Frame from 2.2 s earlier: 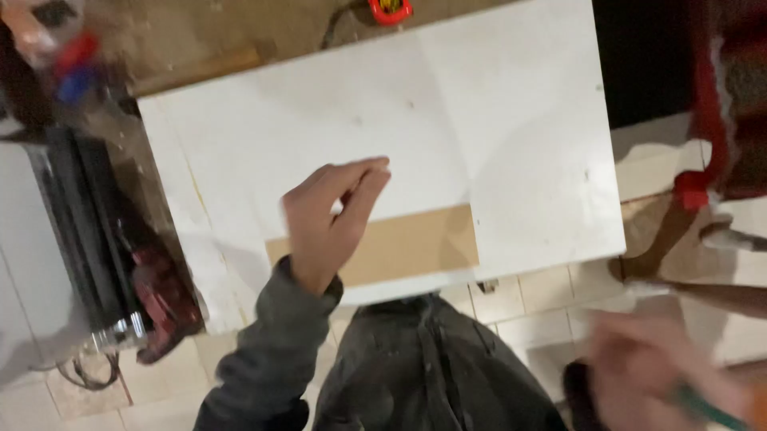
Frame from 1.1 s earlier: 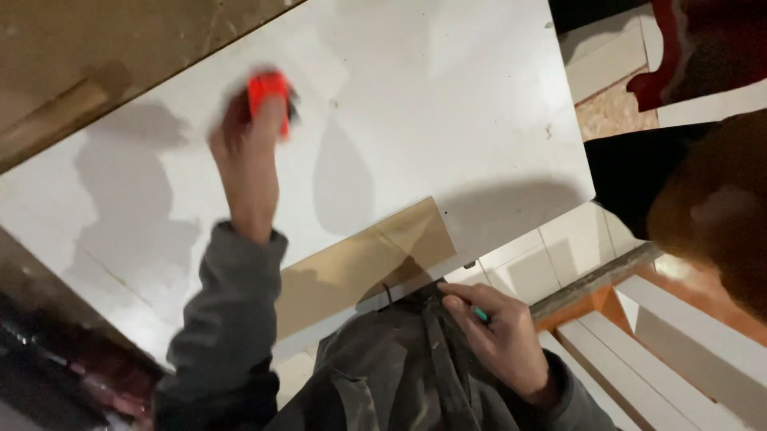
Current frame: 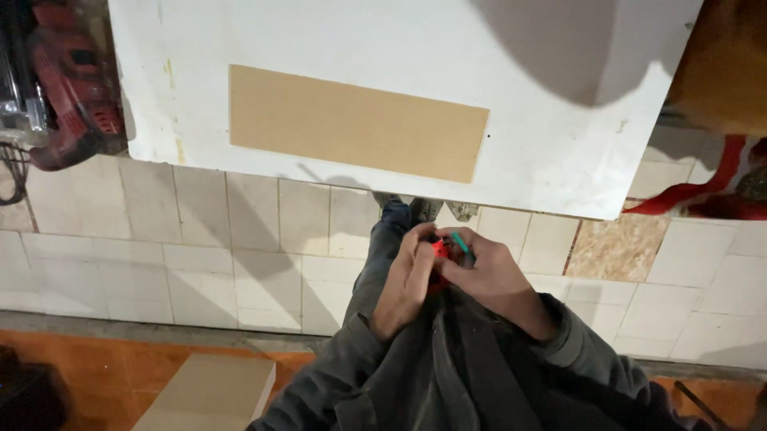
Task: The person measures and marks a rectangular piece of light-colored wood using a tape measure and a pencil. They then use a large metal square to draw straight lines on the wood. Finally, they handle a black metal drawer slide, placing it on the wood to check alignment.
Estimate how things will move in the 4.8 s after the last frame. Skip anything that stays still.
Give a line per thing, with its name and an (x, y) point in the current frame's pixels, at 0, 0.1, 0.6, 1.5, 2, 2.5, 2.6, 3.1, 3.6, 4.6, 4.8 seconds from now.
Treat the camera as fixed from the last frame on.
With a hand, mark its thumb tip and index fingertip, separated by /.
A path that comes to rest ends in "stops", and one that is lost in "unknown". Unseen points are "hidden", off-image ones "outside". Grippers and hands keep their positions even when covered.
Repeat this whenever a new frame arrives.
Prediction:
red tape measure: (439, 253) (430, 242) (428, 236) (433, 254) (402, 267) (409, 277) (408, 277) (412, 275) (416, 273) (412, 277) (397, 296)
green pencil: (461, 245) (460, 236) (461, 210) (490, 116) (466, 157) (468, 162) (464, 166) (465, 160) (464, 162) (465, 162) (470, 182)
rectangular light wood board: (356, 123) (356, 123) (356, 123) (344, 129) (336, 157) (345, 163) (346, 164) (359, 165) (363, 168) (361, 169) (362, 184)
left hand: (431, 247)/(435, 226) (453, 269)/(430, 216) (450, 239)/(442, 208) (431, 220)/(433, 214) (411, 232)/(414, 231) (415, 242)/(417, 237) (415, 241)/(416, 234) (415, 240)/(418, 232) (416, 241)/(417, 232) (410, 245)/(410, 236) (401, 263)/(403, 253)
right hand: (438, 262)/(441, 234) (435, 256)/(436, 232) (445, 235)/(446, 224) (476, 142)/(482, 110) (450, 173)/(452, 159) (453, 176)/(453, 163) (449, 179)/(447, 166) (449, 175)/(449, 168) (448, 176)/(449, 170) (451, 175)/(455, 173) (448, 199)/(452, 195)

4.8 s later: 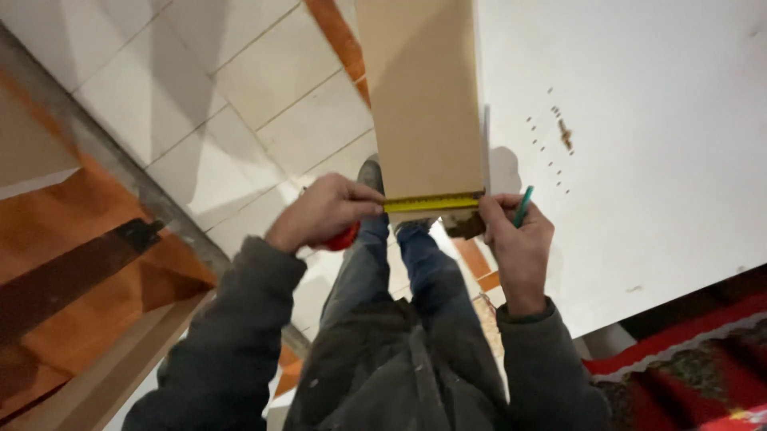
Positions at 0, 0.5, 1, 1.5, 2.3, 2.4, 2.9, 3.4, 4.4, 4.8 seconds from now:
red tape measure: (340, 237) (297, 228) (291, 229) (312, 201) stops
green pencil: (523, 207) (478, 195) (499, 203) (484, 196) (455, 184) stops
rectangular light wood board: (422, 93) (384, 93) (375, 85) (401, 55) (393, 61) (394, 62) (399, 61) stops
left hand: (374, 210)/(381, 202) (333, 206)/(342, 197) (326, 200)/(337, 189) (347, 173)/(358, 167) stops
right hand: (487, 201)/(488, 201) (446, 199)/(442, 190) (472, 198)/(458, 192) (465, 190)/(455, 186) (430, 185)/(431, 178) stops

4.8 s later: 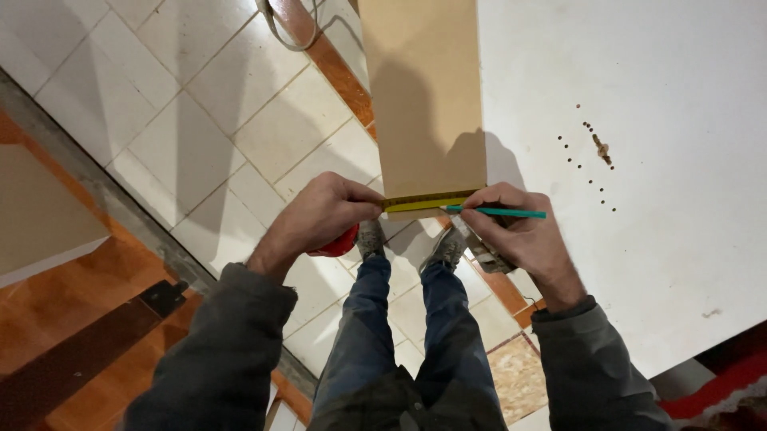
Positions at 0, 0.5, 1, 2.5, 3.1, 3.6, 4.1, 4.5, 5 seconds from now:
red tape measure: (338, 243) (338, 243) (339, 242) (348, 245) (405, 312) (538, 271) (575, 223) (583, 221) (588, 225)
green pencil: (495, 211) (495, 211) (496, 213) (532, 226) (434, 315) (548, 270) (579, 211) (590, 216) (594, 218)
rectangular light wood board: (425, 93) (426, 95) (427, 93) (428, 105) (428, 105) (428, 105) (428, 115) (428, 109) (430, 105)
left hand: (375, 210)/(384, 202) (375, 210)/(383, 203) (374, 210)/(381, 204) (379, 215)/(386, 209) (390, 281)/(397, 274) (412, 259)/(423, 251) (407, 233)/(420, 218) (399, 237)/(417, 224) (396, 236)/(415, 223)
right hand: (468, 215)/(467, 207) (468, 216)/(464, 209) (468, 217)/(466, 211) (515, 214)/(508, 194) (404, 318)/(417, 268) (516, 254)/(524, 244) (554, 212)/(553, 203) (560, 214)/(560, 201) (564, 213)/(566, 200)

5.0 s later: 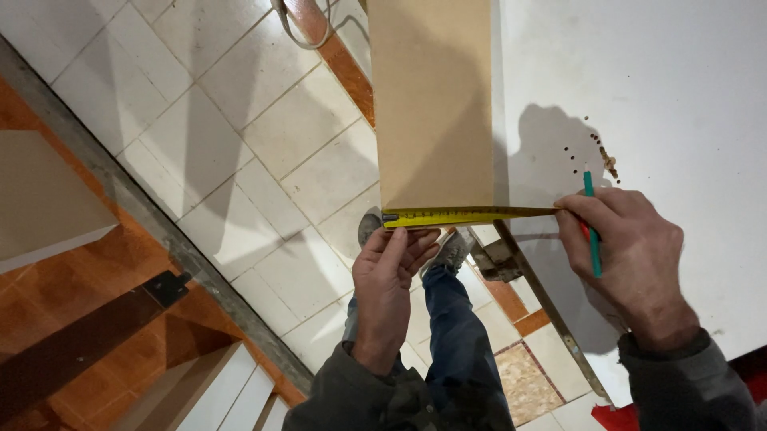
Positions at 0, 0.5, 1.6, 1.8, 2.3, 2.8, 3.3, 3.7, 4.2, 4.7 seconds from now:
red tape measure: (585, 227) (587, 227) (519, 217) (515, 222) (520, 228) (527, 228) (529, 228) (534, 212) (583, 163) (565, 159)
green pencil: (592, 221) (594, 221) (539, 219) (530, 228) (528, 228) (535, 228) (538, 227) (546, 212) (561, 197) (568, 205)
rectangular light wood board: (433, 102) (433, 101) (438, 100) (439, 100) (448, 101) (457, 103) (459, 103) (467, 93) (498, 57) (499, 53)
left hand: (395, 230)/(415, 219) (382, 222)/(412, 218) (383, 217)/(415, 213) (383, 218)/(415, 214) (388, 221)/(419, 217) (392, 222)/(423, 217) (395, 221)/(426, 217) (406, 205)/(435, 204) (438, 169)/(461, 168) (438, 164)/(463, 163)
right hand: (562, 215)/(565, 203) (563, 213)/(566, 201) (499, 214)/(511, 194) (495, 220)/(505, 200) (499, 219)/(504, 206) (506, 219)/(510, 210) (509, 220)/(512, 210) (514, 206)/(521, 194) (547, 178)/(543, 162) (531, 192)/(532, 176)

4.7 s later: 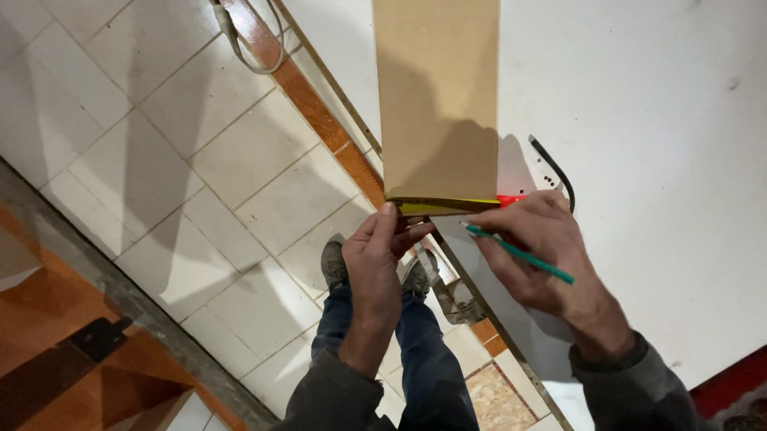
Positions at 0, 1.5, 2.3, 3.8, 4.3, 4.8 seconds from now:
red tape measure: (513, 201) (504, 199) (503, 199) (503, 199) (504, 210) (509, 222)
green pencil: (518, 253) (501, 234) (501, 234) (502, 234) (527, 220) (523, 214)
right hand: (481, 238)/(480, 223) (472, 236)/(477, 225) (472, 237)/(477, 227) (473, 238)/(479, 226) (492, 217)/(500, 194) (494, 211)/(500, 191)

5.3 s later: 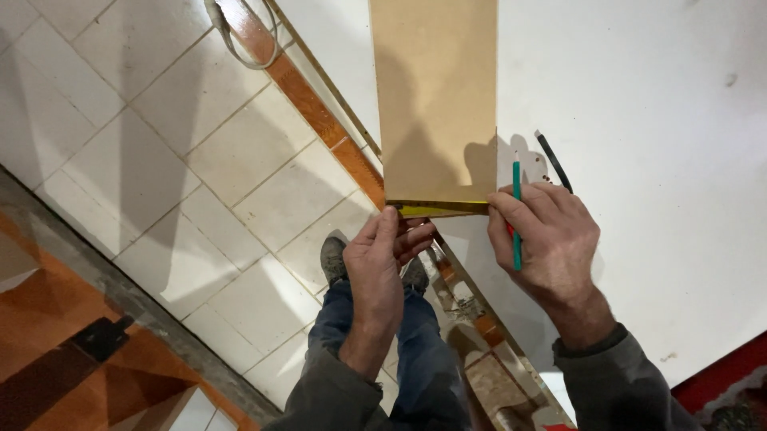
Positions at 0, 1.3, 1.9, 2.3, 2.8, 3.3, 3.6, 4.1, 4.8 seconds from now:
red tape measure: (509, 225) (510, 222) (501, 232) (528, 186) outside outside outside outside outside
green pencil: (516, 212) (515, 208) (512, 223) (542, 182) outside outside outside outside outside
rectangular light wood board: (436, 98) (436, 89) (436, 10) (387, 58) (362, 38) (362, 38) (362, 38) (362, 38) (367, 51)
left hand: (385, 214)/(411, 208) (388, 212)/(413, 208) (395, 189)/(406, 191) (309, 195)/(313, 211) (260, 9)/outside outside outside outside outside
right hand: (494, 208)/(494, 199) (493, 204)/(495, 196) (486, 216)/(490, 201) (512, 174)/(524, 156) outside outside outside outside outside

